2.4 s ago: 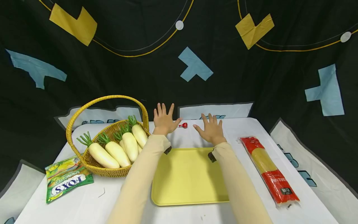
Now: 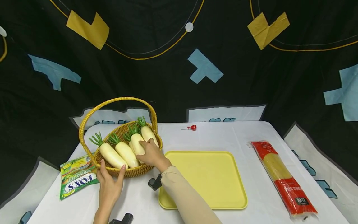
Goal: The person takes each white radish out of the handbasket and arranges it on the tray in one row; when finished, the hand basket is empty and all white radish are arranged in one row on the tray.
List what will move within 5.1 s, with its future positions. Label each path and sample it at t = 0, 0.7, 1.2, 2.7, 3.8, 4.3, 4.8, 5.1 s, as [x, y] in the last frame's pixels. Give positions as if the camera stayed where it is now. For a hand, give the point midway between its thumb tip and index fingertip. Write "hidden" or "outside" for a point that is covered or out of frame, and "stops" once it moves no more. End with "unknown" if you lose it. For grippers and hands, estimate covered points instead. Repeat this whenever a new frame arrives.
white radish with green top: [138, 146] [137, 146] [139, 146] [172, 173] [169, 178] [167, 181] stops
right hand: [134, 147] [136, 146] [141, 144] [169, 175] [166, 161] [159, 139] [143, 134] [143, 135]

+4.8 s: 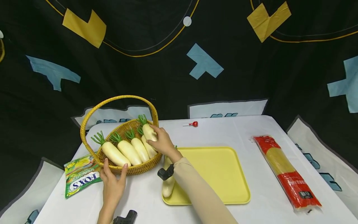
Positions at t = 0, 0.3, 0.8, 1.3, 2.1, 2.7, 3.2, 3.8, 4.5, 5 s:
white radish with green top: [150, 134] [149, 134] [148, 133] [146, 137] [151, 136] [174, 156] [187, 169] [182, 173] [182, 174] [186, 174]
right hand: [144, 132] [145, 133] [145, 135] [142, 136] [152, 133] [174, 153] [186, 164] [179, 168] [179, 166] [181, 164]

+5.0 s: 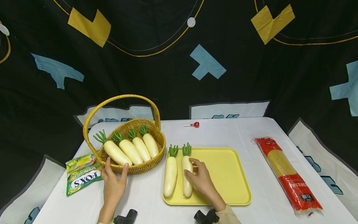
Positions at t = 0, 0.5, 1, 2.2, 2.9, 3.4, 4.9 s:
white radish with green top: [116, 153] [116, 153] [116, 153] [116, 153] [112, 150] [112, 150] [180, 142]
right hand: [182, 164] [185, 158] [179, 146] [116, 147] [111, 154] [112, 151] [184, 141]

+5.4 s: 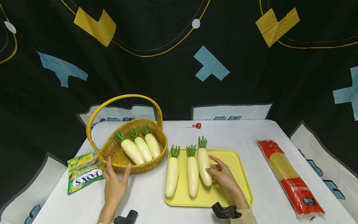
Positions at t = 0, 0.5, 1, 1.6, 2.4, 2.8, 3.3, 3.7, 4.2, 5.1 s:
white radish with green top: [204, 165] [202, 172] stops
right hand: [203, 161] [199, 168] [197, 169] [199, 166] [184, 140] [158, 135] [134, 144] [129, 149] stops

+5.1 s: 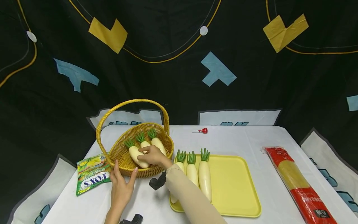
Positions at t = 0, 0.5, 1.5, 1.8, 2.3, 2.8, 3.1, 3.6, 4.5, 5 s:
white radish with green top: [137, 156] [142, 146] [214, 163] [218, 169] [215, 177] stops
white radish with green top: [145, 145] [145, 145] [145, 145] [145, 145] [145, 145] [145, 145] [145, 145] [145, 145] [145, 145] [139, 156]
right hand: [134, 153] [143, 144] [214, 161] [217, 167] [212, 175] [211, 175] [212, 173] [212, 157] [148, 134] [138, 147]

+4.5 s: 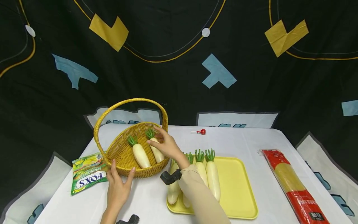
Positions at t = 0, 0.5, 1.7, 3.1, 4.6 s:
white radish with green top: [140, 155] [140, 155] [138, 155] [204, 155] [226, 180]
right hand: [147, 134] [136, 147] [135, 154] [203, 152] [221, 172]

